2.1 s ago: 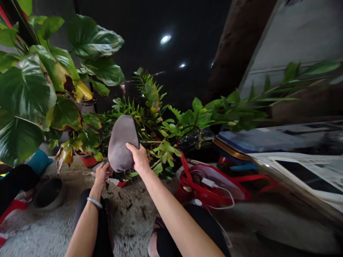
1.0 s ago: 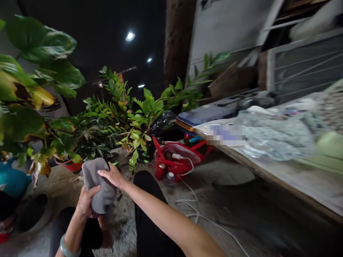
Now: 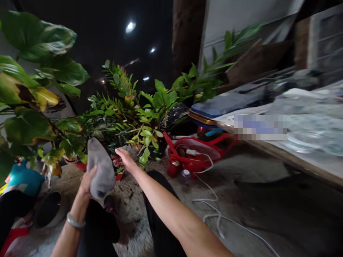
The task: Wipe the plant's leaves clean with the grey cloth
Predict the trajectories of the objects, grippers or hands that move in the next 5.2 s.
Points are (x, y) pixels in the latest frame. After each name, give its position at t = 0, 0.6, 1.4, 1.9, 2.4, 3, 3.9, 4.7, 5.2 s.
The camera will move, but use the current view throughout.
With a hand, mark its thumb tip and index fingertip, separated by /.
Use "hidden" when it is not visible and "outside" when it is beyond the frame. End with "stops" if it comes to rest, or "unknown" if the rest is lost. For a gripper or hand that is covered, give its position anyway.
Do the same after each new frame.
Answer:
grey cloth: (103, 169) (107, 175) (83, 155) (97, 150) (108, 161) (100, 153) (99, 183) (80, 154) (88, 158)
right hand: (113, 151)/(113, 152) (113, 155)/(115, 157) (115, 155)/(119, 159) (117, 156)/(120, 160) (119, 157)/(123, 160) stops

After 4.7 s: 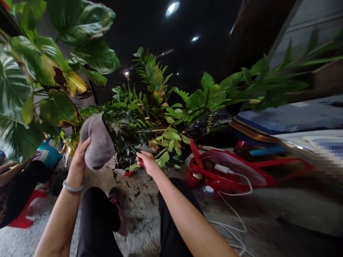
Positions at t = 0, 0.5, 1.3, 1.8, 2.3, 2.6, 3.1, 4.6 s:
grey cloth: (98, 142) (106, 147) (125, 141) (122, 136) (111, 133) (113, 179) (116, 179) (122, 137)
left hand: (94, 138)/(95, 137) (100, 140)/(102, 136) (125, 143)/(124, 142) (121, 138)/(121, 137) (111, 139)/(111, 138) (109, 166)/(111, 163) (114, 174)/(114, 170) (121, 138)/(122, 135)

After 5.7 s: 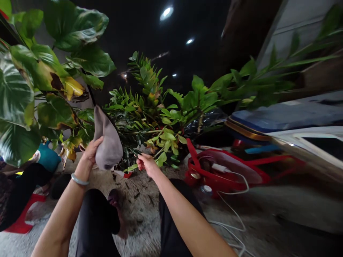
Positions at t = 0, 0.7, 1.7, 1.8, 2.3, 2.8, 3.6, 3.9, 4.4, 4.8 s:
grey cloth: (108, 140) (124, 143) (115, 133) (118, 133) (115, 127) (116, 135) (124, 153) (119, 157) (121, 169) (123, 160)
left hand: (105, 139)/(105, 140) (123, 142)/(122, 142) (112, 130)/(113, 129) (117, 134)/(117, 134) (113, 129)/(113, 128) (113, 130)/(114, 129) (126, 148)/(126, 149) (117, 148)/(118, 149) (122, 159)/(122, 160) (124, 154)/(124, 155)

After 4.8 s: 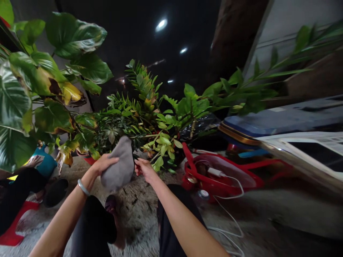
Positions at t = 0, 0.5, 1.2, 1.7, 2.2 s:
grey cloth: (120, 165) (118, 149) (121, 174) (120, 164) (121, 174)
left hand: (121, 159)/(121, 160) (118, 146)/(118, 147) (122, 163)/(123, 163) (120, 158)/(120, 159) (117, 162)/(119, 166)

